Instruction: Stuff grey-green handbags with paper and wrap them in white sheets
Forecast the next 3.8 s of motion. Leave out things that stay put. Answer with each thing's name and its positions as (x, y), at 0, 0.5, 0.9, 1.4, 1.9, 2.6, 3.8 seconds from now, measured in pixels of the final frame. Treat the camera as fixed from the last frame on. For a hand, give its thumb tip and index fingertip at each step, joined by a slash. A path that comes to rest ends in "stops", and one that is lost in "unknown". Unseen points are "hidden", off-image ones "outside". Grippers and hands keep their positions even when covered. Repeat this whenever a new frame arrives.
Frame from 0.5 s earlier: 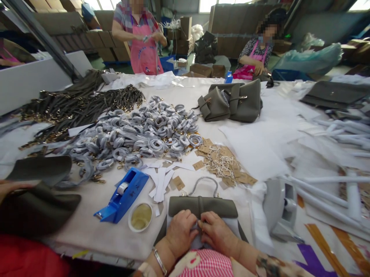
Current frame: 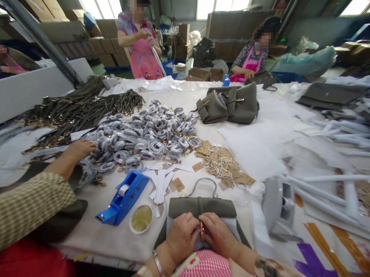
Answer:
grey-green handbag with gold clasp: (202, 226) (201, 226) (201, 226) (201, 226) (203, 229) (203, 236) (202, 252)
white wrapping sheet: (202, 232) (202, 233) (202, 233) (201, 233) (200, 235) (202, 230) (203, 245)
left hand: (197, 229)/(197, 229) (200, 232)/(199, 229) (202, 232)/(201, 231) (203, 230)/(203, 231) (187, 246)/(195, 228) (201, 258)/(204, 247) (186, 273)/(198, 268)
right hand: (203, 235)/(197, 223) (202, 235)/(201, 229) (205, 232)/(203, 228) (206, 232)/(204, 230) (213, 240)/(207, 228) (217, 253)/(207, 240) outside/(209, 258)

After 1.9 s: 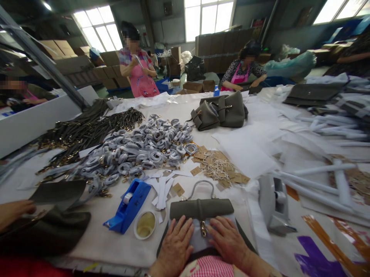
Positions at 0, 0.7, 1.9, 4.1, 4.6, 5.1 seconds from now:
grey-green handbag with gold clasp: (202, 228) (202, 233) (203, 249) hidden hidden (205, 249)
white wrapping sheet: (200, 234) (201, 228) (202, 242) hidden hidden (204, 245)
left hand: (189, 246)/(195, 227) (201, 254)/(203, 243) (189, 270)/(200, 264) unknown
right hand: (213, 238)/(207, 226) (216, 248)/(206, 236) outside/(209, 255) unknown

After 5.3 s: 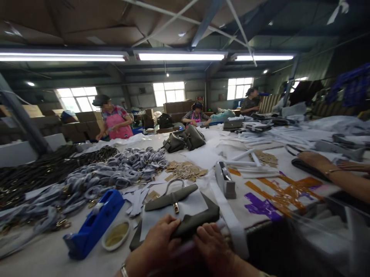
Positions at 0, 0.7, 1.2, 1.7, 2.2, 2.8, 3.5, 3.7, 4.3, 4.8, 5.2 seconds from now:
left hand: (176, 242)/(184, 224) (175, 234)/(182, 222) (176, 232)/(179, 227) (176, 229)/(179, 225) (178, 231)/(180, 217) (177, 232)/(181, 218) (177, 233)/(182, 221) (190, 238)/(187, 210) (187, 225)/(194, 214) (189, 226)/(195, 216) (190, 227)/(196, 216)
right hand: (199, 240)/(196, 240) (220, 216)/(213, 205) (213, 222)/(215, 219) (212, 224)/(215, 224) (214, 221)/(213, 222) (220, 219)/(217, 220) (208, 222)/(197, 216) (206, 223)/(197, 217) (209, 227)/(194, 216) (210, 233)/(198, 219) (207, 231)/(199, 221)

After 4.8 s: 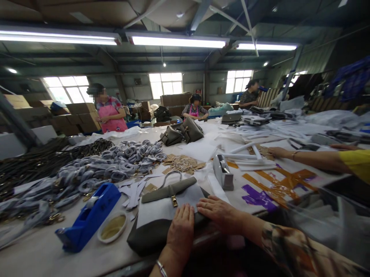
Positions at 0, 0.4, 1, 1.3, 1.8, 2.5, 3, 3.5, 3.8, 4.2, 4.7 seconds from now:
flat white foam strip: (218, 190) (218, 190) (218, 190) (218, 190) (218, 190) (224, 206) (222, 203) (222, 202) (224, 203) (225, 205) (225, 208)
left hand: (186, 218)/(192, 208) (187, 220)/(193, 209) (185, 221)/(192, 208) (188, 222)/(191, 208) (194, 232)/(188, 206) (183, 222)/(188, 207) (184, 219)/(190, 208) stops
right hand: (207, 225)/(195, 211) (204, 223)/(196, 214) (209, 205)/(212, 204) (208, 201)/(210, 208) (205, 196)/(205, 200) (227, 203)/(227, 202) (232, 226)/(228, 224) (235, 241)/(227, 235) (232, 224)/(239, 238) (235, 225)/(233, 235) (240, 232)/(228, 227)

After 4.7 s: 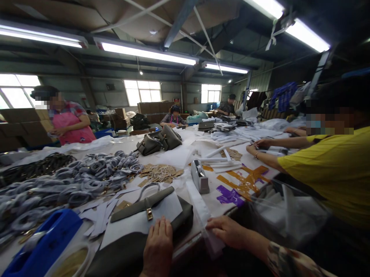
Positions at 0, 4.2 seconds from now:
white wrapping sheet: (143, 220) (148, 233)
left hand: (162, 234)/(168, 221) (180, 189)/(183, 187)

